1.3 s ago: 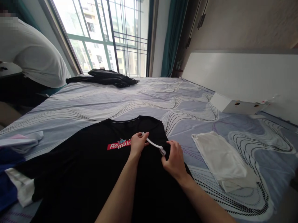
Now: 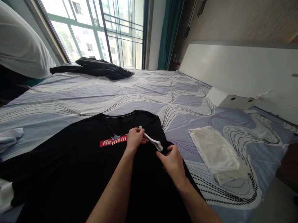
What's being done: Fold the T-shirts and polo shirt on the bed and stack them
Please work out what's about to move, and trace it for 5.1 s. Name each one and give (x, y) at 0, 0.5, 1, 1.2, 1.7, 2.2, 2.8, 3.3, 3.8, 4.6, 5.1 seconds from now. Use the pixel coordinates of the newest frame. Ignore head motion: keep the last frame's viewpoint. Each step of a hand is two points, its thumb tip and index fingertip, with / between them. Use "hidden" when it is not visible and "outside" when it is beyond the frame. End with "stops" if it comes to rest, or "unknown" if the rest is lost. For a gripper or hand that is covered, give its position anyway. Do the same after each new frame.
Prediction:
black T-shirt with red logo: (112, 170) (109, 171) (118, 169) (124, 169) (126, 169) (130, 164) (130, 172) (127, 167) (130, 166) (120, 186) (111, 210)
left hand: (146, 129)/(145, 131) (145, 134)/(144, 135) (158, 120)/(154, 120) (158, 116)/(154, 119) (156, 121)/(151, 123) (157, 118)/(152, 122) (154, 125)/(152, 121) (150, 114)/(142, 116) (153, 111)/(150, 116) (142, 149)/(145, 137) outside/(44, 218)
right hand: (157, 150)/(164, 148) (162, 154)/(165, 159) (169, 146)/(166, 143) (171, 145)/(169, 137) (170, 142)/(161, 130) (169, 150)/(156, 139) (165, 156)/(154, 143) (160, 142)/(157, 134) (147, 149)/(152, 134) (151, 168)/(151, 148) (131, 175)/(133, 156)

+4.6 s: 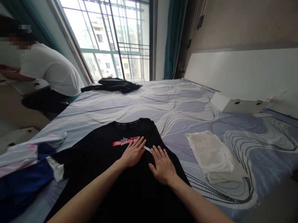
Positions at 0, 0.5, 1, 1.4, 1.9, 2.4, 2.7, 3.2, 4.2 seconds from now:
black T-shirt with red logo: (126, 177) (118, 192) (122, 176) (112, 184) (127, 179) (129, 175) (132, 173) (131, 171) (122, 214)
left hand: (144, 150)/(146, 141) (75, 214)/(79, 190) (60, 208)/(74, 192) (59, 207)/(72, 191) (69, 180)/(77, 166) (80, 157)/(92, 149) (104, 140)/(106, 134) (105, 136)/(101, 131) outside/(57, 212)
right hand: (149, 165)/(151, 149) (134, 169)/(136, 155) (52, 163)/(51, 158) (75, 134)/(76, 135) (104, 145)/(107, 138) (106, 148)/(103, 145) (108, 148)/(105, 146) (97, 162)/(106, 146) (153, 204)/(157, 180)

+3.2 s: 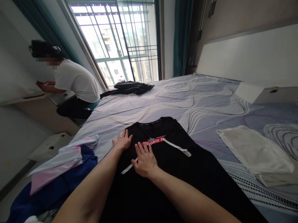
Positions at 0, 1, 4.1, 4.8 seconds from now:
black T-shirt with red logo: (163, 170) (169, 214) outside (158, 179)
left hand: (132, 135)/(127, 131) outside/(107, 207) (49, 216)/(57, 221) (105, 146)/(106, 152)
right hand: (132, 160)/(136, 145) (200, 206)/(198, 179) (276, 171)/(269, 178) (198, 127)/(199, 131)

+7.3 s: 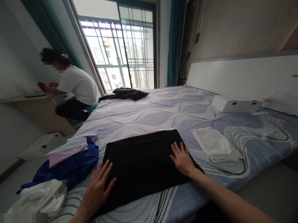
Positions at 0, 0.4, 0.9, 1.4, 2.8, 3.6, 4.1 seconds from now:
black T-shirt with red logo: (144, 164) (144, 165) (149, 191) (146, 175) (142, 162) stops
left hand: (112, 179)/(112, 163) (93, 207)/(112, 190) unknown
right hand: (171, 158)/(170, 146) (191, 174)/(175, 166) (215, 199)/(197, 192) (204, 169)/(200, 169) (175, 135)/(175, 131) (159, 147)/(161, 139) (173, 144)/(175, 138)

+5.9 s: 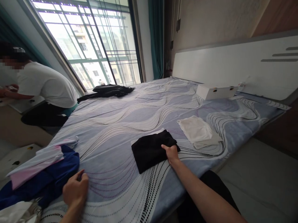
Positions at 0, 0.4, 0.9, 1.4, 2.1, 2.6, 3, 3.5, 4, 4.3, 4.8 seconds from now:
black T-shirt with red logo: (154, 150) (154, 150) (133, 187) (136, 187) (137, 186) (138, 186) (135, 187) (134, 188) (136, 188) (134, 188) (135, 174)
left hand: (86, 171)/(85, 170) (137, 148)/(138, 153) (104, 197)/(102, 212) (107, 193)/(106, 197) (129, 184)/(126, 170) (135, 179)/(134, 164) (118, 190)/(114, 176) (113, 195)/(106, 184) (110, 196)/(109, 200) (110, 189)/(110, 188) (129, 169)/(121, 162)
right hand: (162, 144)/(163, 139) (162, 144)/(163, 141) (143, 181)/(145, 173) (155, 179)/(155, 175) (137, 172)/(139, 159) (131, 175)/(131, 163) (138, 172)/(143, 158) (140, 172)/(144, 158) unknown

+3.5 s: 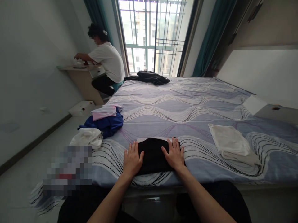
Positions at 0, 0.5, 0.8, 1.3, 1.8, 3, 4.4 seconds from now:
black T-shirt with red logo: (154, 156) (155, 156) (155, 155) (162, 145) (210, 128) (232, 137) (237, 142)
left hand: (141, 152)/(137, 142) (140, 151)/(137, 153) (142, 146)/(140, 146) (164, 137)/(156, 131) unknown

